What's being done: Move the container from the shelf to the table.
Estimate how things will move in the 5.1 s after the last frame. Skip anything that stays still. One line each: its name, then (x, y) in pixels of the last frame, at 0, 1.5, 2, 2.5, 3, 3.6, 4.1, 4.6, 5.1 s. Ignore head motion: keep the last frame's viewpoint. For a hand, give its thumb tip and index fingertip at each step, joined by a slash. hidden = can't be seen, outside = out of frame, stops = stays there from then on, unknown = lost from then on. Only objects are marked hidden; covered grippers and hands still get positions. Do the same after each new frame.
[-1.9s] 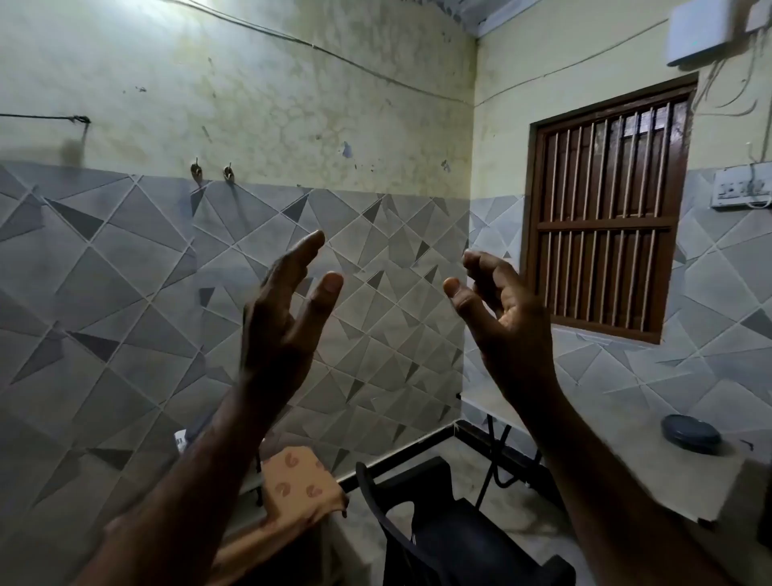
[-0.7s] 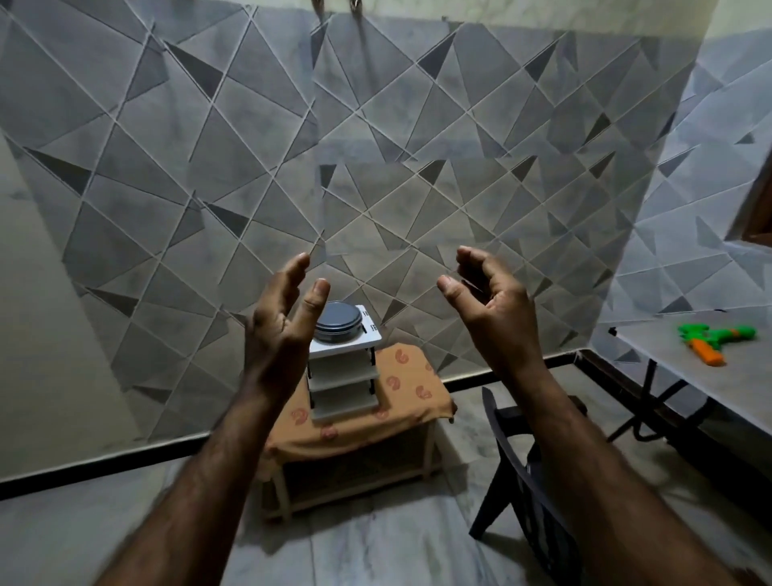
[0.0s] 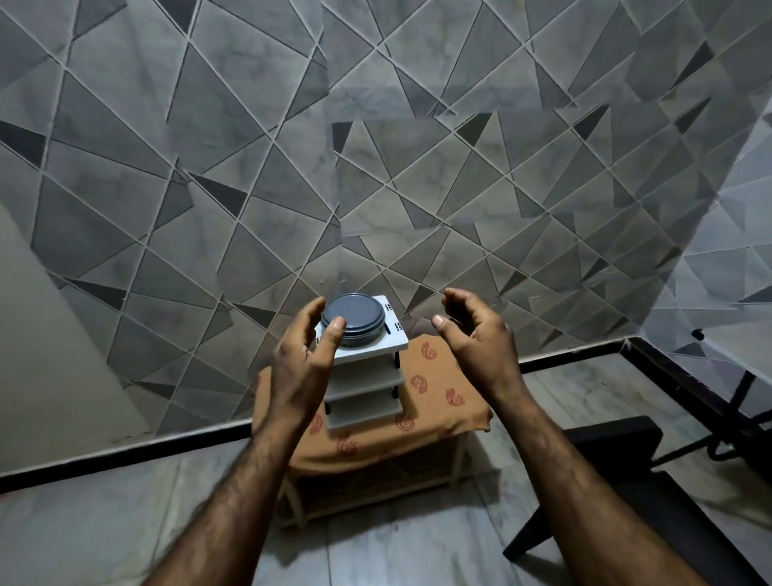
round grey lidded container: (353, 319) (353, 319) (353, 318) (351, 320) (356, 310) (380, 309) (397, 336) (468, 418) (673, 537)
small black-handled screwdriver: (387, 327) (387, 327) hidden hidden hidden (423, 302) (462, 324) (563, 420) outside
left hand: (338, 319)/(325, 294) (334, 312)/(323, 312) (333, 310)/(324, 317) (330, 318)/(330, 325) (334, 309)/(329, 312) (355, 309)/(348, 311) (364, 333)/(359, 330) (421, 408)/(421, 403) (620, 509)/(614, 503)
right hand: (438, 315)/(445, 287) (395, 315)/(393, 313) (386, 322)/(387, 322) (387, 317)/(386, 318) (393, 309)/(392, 309) (423, 305)/(419, 304) (460, 328)/(458, 329) (558, 424)/(556, 424) outside

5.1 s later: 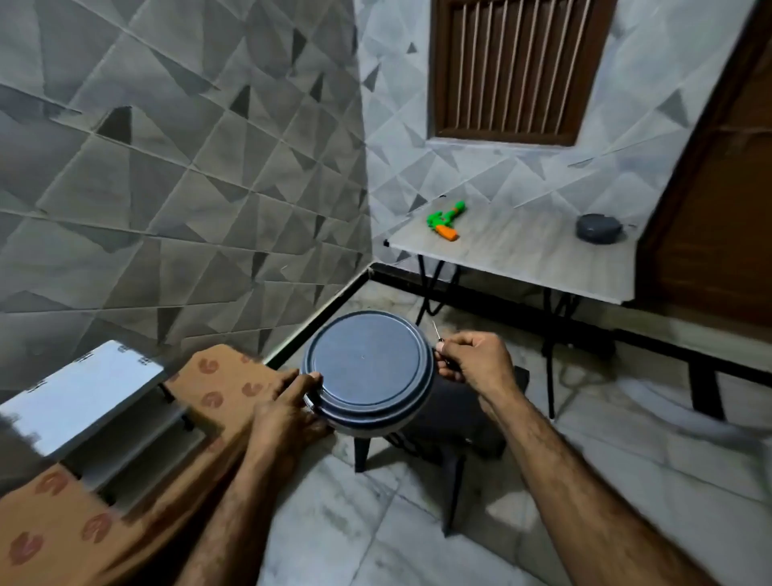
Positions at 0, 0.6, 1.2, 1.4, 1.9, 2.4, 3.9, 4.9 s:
round grey lidded container: (368, 371) (585, 348) (663, 301) (659, 279) (632, 238) (606, 214) (525, 219) (516, 227)
small black-handled screwdriver: (440, 341) (678, 335) (752, 292) (740, 268) (698, 237) (656, 209) (565, 225) (546, 246)
left hand: (320, 375)/(322, 374) (548, 341)/(544, 341) (630, 287)/(626, 292) (627, 264)/(624, 268) (603, 227)/(604, 230) (583, 206)/(585, 209) (508, 210)/(508, 213) (498, 220)/(498, 224)
right hand: (439, 347)/(437, 350) (674, 337)/(671, 339) (747, 295)/(744, 295) (734, 271)/(733, 271) (697, 238)/(693, 236) (655, 213)/(653, 211) (563, 226)/(564, 225) (542, 245)/(544, 248)

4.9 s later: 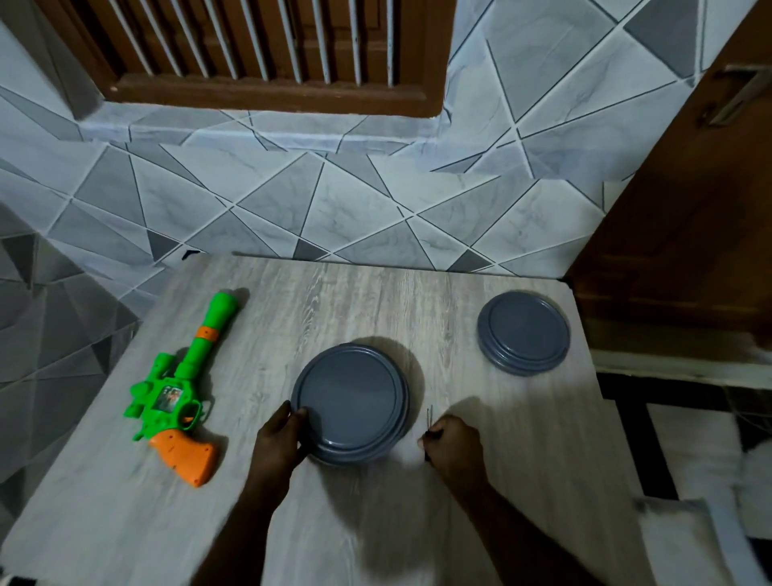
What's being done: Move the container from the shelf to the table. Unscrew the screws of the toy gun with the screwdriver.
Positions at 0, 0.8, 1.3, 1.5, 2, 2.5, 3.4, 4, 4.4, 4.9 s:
round grey lidded container: (351, 402) (347, 404) (343, 406) (344, 410) (339, 429) stops
small black-handled screwdriver: (429, 431) (419, 425) (413, 436) (410, 439) (401, 435) (406, 439) (416, 445) (321, 482) (197, 477) (154, 475)
left hand: (302, 408)/(306, 400) (287, 405)/(279, 392) (290, 423)/(293, 397) (294, 429)/(295, 399) (299, 447)/(296, 416) (252, 518)/(251, 480) (364, 520)/(363, 479) (295, 521)/(297, 485) (205, 497)/(200, 468) (158, 482)/(166, 467)
right hand: (420, 436)/(427, 439) (421, 425)/(424, 445) (406, 433)/(406, 420) (405, 430)/(400, 420) (399, 438)/(399, 431) (389, 476)/(393, 457) (412, 454)/(420, 448) (321, 490)/(323, 476) (206, 478)/(196, 474) (156, 477)/(144, 473)

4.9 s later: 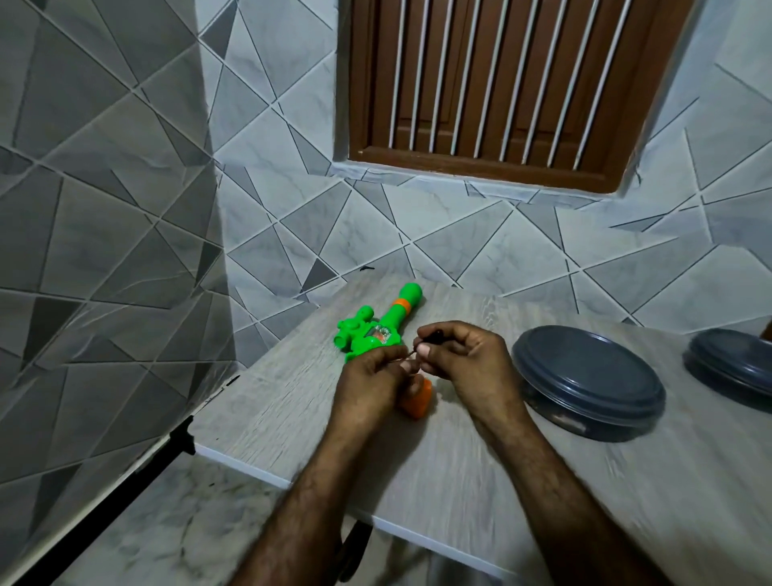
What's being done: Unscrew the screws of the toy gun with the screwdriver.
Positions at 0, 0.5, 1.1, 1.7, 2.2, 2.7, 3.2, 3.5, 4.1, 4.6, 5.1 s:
small black-handled screwdriver: (425, 344) (421, 354) (444, 355) (439, 368) (437, 380) (435, 380) (434, 382) (437, 378) (441, 374) stops
green and orange toy gun: (380, 335) (381, 340) (399, 332) (411, 330) stops
left hand: (408, 369)/(415, 359) (378, 356)/(376, 366) (415, 357)/(410, 350) (421, 359)/(420, 358) stops
right hand: (421, 351)/(419, 336) (422, 348)/(423, 335) (445, 354)/(447, 339) (449, 360)/(444, 348) (446, 372)/(440, 363) (444, 369)/(449, 376) (444, 369)/(449, 376) (452, 379)/(434, 367) (446, 360)/(451, 353) (454, 357)/(454, 343) (457, 358)/(456, 343)

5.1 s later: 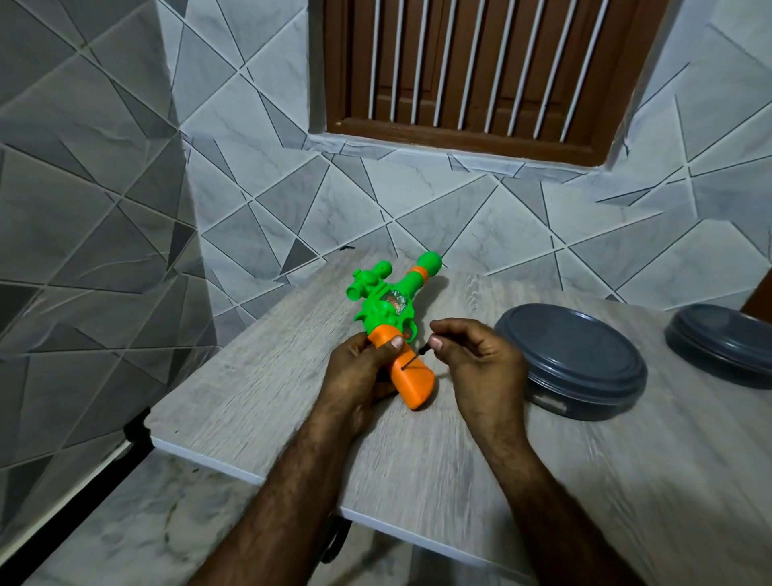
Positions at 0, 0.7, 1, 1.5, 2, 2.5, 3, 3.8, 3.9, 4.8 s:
right hand: (434, 340)/(431, 324) (421, 340)/(429, 324) (421, 342)/(426, 318) (418, 339)/(426, 312) (425, 339)/(424, 317) (432, 342)/(430, 319) (432, 344)/(430, 324) (430, 340)/(426, 316) (426, 340)/(424, 321) (415, 341)/(417, 322)

